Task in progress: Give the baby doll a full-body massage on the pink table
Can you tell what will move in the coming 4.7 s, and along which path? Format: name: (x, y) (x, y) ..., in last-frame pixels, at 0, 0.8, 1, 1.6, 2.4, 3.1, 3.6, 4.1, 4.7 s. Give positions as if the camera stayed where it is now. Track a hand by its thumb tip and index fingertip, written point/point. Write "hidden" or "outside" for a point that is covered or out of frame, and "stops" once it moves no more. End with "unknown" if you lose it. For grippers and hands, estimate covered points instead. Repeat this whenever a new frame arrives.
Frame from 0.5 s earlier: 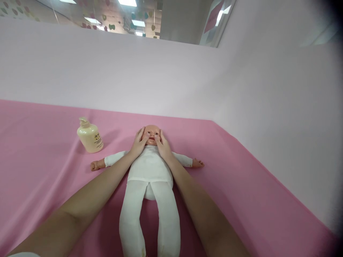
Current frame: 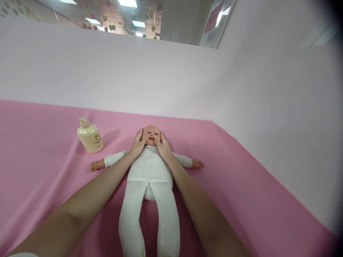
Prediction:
left hand: (148, 134)/(144, 127) (147, 134)/(144, 127) (149, 135)/(150, 128) (147, 134)/(149, 127) (147, 135)/(151, 129) (147, 134)/(153, 128) (146, 134)/(145, 125) (145, 133)/(143, 126) (147, 133)/(151, 125)
right hand: (154, 135)/(159, 130) (155, 135)/(159, 130) (155, 135)/(156, 127) (155, 134)/(159, 128) (154, 135)/(155, 127) (156, 135)/(153, 126) (154, 134)/(159, 126) (154, 135)/(155, 131) (157, 135)/(151, 126)

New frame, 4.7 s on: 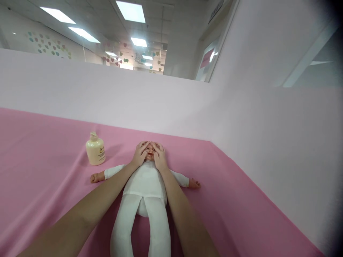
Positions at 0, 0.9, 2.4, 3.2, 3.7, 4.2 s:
left hand: (147, 150)/(151, 142) (145, 146)/(146, 140) (146, 148)/(145, 142) (142, 143)/(145, 142) stops

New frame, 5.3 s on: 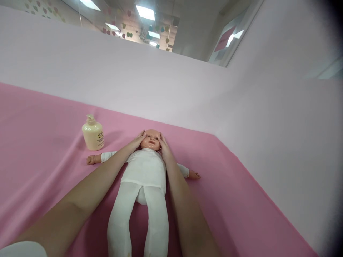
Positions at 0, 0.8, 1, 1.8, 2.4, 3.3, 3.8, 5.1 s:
left hand: (147, 133)/(146, 129) (146, 138)/(147, 129) (145, 140)/(147, 129) (150, 142)/(146, 129) (148, 141)/(145, 130) (142, 143)/(148, 129) (141, 146)/(146, 130) (148, 148)/(146, 129)
right hand: (158, 137)/(160, 132) (159, 143)/(160, 133) (159, 143)/(160, 132) (153, 144)/(161, 132) (154, 145)/(160, 133) (161, 147)/(159, 132) (159, 148)/(160, 133) (151, 149)/(162, 133)

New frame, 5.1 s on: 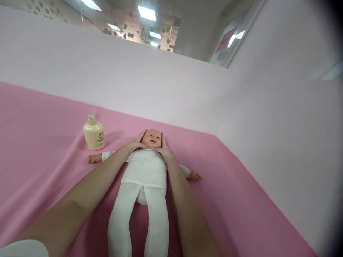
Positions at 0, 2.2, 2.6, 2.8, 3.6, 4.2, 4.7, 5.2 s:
left hand: (148, 148)/(147, 129) (143, 138)/(147, 131) (151, 143)/(148, 129) (153, 148)/(148, 129) (153, 148)/(149, 130) (152, 143)/(149, 130) (147, 135)/(149, 130) (146, 133)/(148, 131)

